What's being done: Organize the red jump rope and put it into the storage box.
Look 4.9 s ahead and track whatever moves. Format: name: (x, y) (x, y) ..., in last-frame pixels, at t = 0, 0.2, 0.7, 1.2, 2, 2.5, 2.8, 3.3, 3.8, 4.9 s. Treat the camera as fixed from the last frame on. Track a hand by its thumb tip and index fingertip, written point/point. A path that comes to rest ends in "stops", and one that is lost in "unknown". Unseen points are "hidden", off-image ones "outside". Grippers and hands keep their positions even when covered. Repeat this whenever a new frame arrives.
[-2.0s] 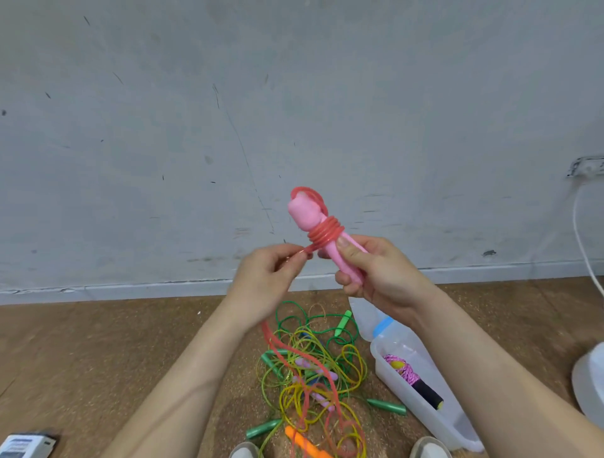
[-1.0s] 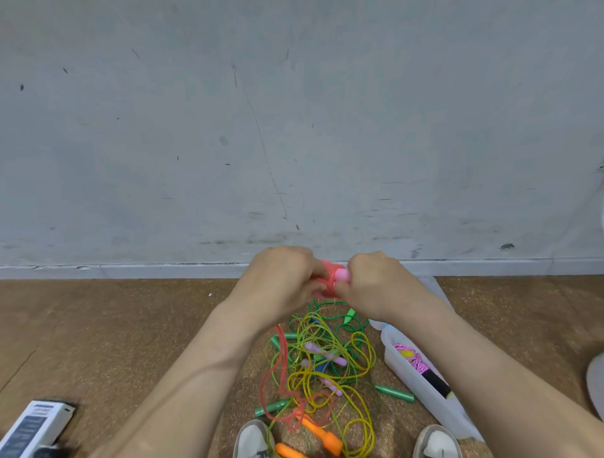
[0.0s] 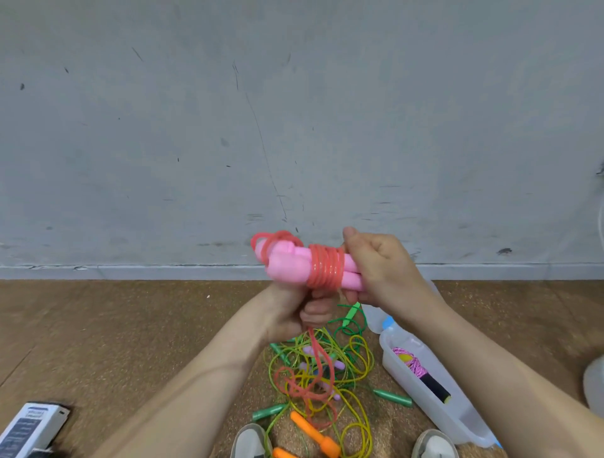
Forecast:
red jump rope with pink handles: (325, 267) (333, 248) (335, 241) (316, 236) (322, 249) (340, 255) (327, 303) (330, 338) (338, 247) (310, 324)
left hand: (332, 279)/(333, 296) (333, 264)/(337, 274) (342, 264)/(353, 282) (335, 254)/(342, 266) (325, 255)/(317, 279) (318, 268)/(309, 266) (334, 297)/(337, 278) (336, 321)/(332, 316) (322, 273)/(319, 292) (304, 286)/(291, 318)
right hand: (343, 228)/(344, 276) (364, 226)/(355, 249) (372, 220)/(371, 243) (334, 236)/(340, 241) (313, 283)/(329, 296) (345, 276)/(360, 280) (352, 306)/(350, 302) (351, 322)/(349, 317) (335, 291)/(340, 291) (333, 341)/(351, 331)

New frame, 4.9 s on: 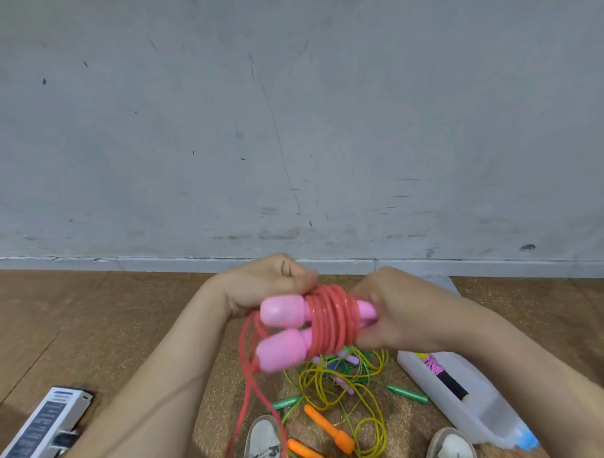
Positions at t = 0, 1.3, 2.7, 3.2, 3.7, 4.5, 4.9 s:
red jump rope with pink handles: (330, 319) (375, 246) (411, 244) (406, 241) (420, 234) (402, 257) (375, 247)
left hand: (324, 280)/(311, 313) (330, 264)/(323, 270) (356, 254)/(367, 242) (377, 268)/(408, 235) (406, 275)/(405, 189) (334, 250)/(340, 251) (366, 267)/(362, 270)
right hand: (354, 337)/(374, 328) (356, 261)/(374, 242) (416, 223)/(387, 244) (401, 223)/(381, 237) (426, 207)/(389, 222) (408, 229)/(380, 250) (363, 255)/(369, 253)

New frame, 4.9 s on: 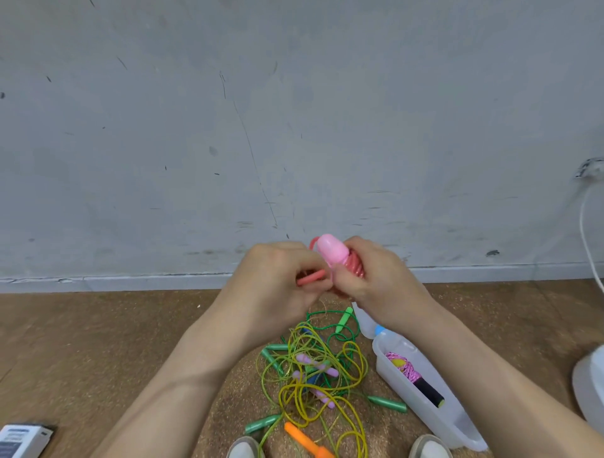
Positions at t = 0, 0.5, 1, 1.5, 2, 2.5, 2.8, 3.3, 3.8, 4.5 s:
red jump rope with pink handles: (342, 261) (336, 285) (342, 303) (356, 293) (355, 289) (346, 292) (341, 295) (351, 287) (347, 280) (342, 267)
left hand: (332, 281)/(328, 284) (326, 271)/(321, 268) (323, 317)/(321, 287) (320, 271)/(318, 275) (327, 260)/(325, 277) (324, 255)/(315, 256) (326, 264)/(315, 254) (331, 267)/(337, 243) (328, 251)/(331, 243) (327, 252)/(324, 255)
right hand: (330, 268)/(338, 265) (303, 316)/(313, 285) (328, 327)/(329, 314) (333, 290)/(325, 285) (349, 280)/(318, 269) (332, 260)/(317, 294) (329, 267)/(313, 293) (347, 243)/(312, 269) (349, 225)/(316, 272) (350, 236)/(330, 258)

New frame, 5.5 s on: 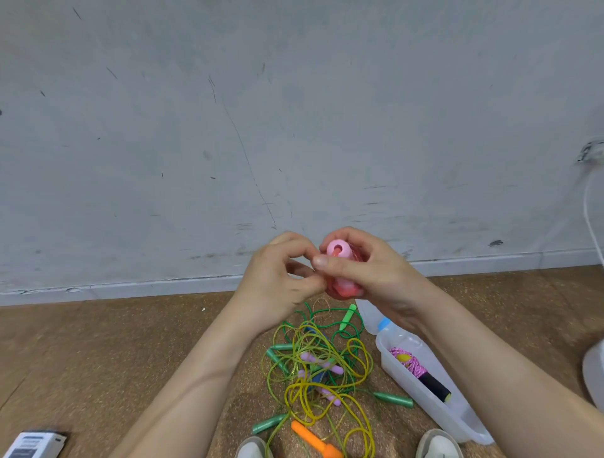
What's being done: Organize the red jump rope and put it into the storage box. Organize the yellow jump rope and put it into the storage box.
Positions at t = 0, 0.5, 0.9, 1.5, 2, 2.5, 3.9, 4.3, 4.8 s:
red jump rope with pink handles: (343, 268) (344, 267) (322, 246) (354, 250) (430, 296) (447, 351) (421, 350) stops
yellow jump rope with orange handles: (326, 412) (326, 412) (326, 412) (326, 412) (326, 412) (326, 412) (326, 412) (332, 424) (317, 367)
tangle of green jump ropes: (319, 362) (319, 362) (319, 362) (319, 362) (319, 362) (319, 362) (319, 362) (319, 362) (319, 342)
left hand: (328, 279)/(325, 271) (324, 267)/(315, 269) (293, 245)/(298, 246) (338, 234)/(332, 249) (415, 292)/(412, 294) (435, 325)/(436, 346) (417, 345)/(425, 337) (320, 380)/(306, 358) (322, 311)/(322, 310)
right hand: (309, 267)/(319, 253) (337, 265)/(324, 253) (317, 275)/(329, 213) (352, 252)/(350, 256) (431, 307)/(443, 307) (456, 372)/(454, 326) (421, 355)/(415, 342) (352, 373)/(347, 359) (330, 355)/(324, 334)

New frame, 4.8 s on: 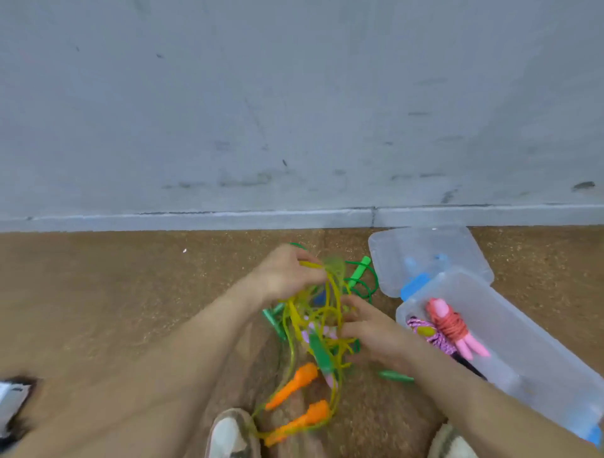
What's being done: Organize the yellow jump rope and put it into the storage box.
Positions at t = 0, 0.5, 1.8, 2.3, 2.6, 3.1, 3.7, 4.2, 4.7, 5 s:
yellow jump rope with orange handles: (311, 349) hidden (96, 340) (190, 317) (190, 299) (228, 360) (92, 367) (288, 342) (429, 276) (378, 351)

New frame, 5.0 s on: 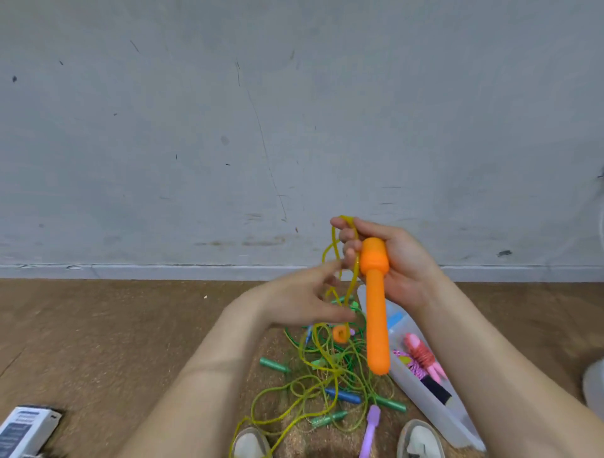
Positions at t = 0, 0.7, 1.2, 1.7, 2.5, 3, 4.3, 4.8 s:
yellow jump rope with orange handles: (368, 297) (344, 318) (336, 294) (321, 283) (300, 274) (321, 261) (354, 268) (330, 367)
left hand: (350, 311)/(356, 280) (263, 193)/(282, 199) (355, 259)/(351, 259) (349, 244)/(340, 243) (295, 207)/(299, 208) (303, 201)/(322, 232) (340, 280)/(339, 275) (349, 340)/(331, 328)
right hand: (346, 221)/(329, 222) (307, 269)/(298, 264) (331, 228)/(328, 231) (340, 218)/(315, 242) (293, 314)/(269, 316) (301, 283)/(316, 298) (365, 292)/(379, 300) (362, 396)/(387, 386)

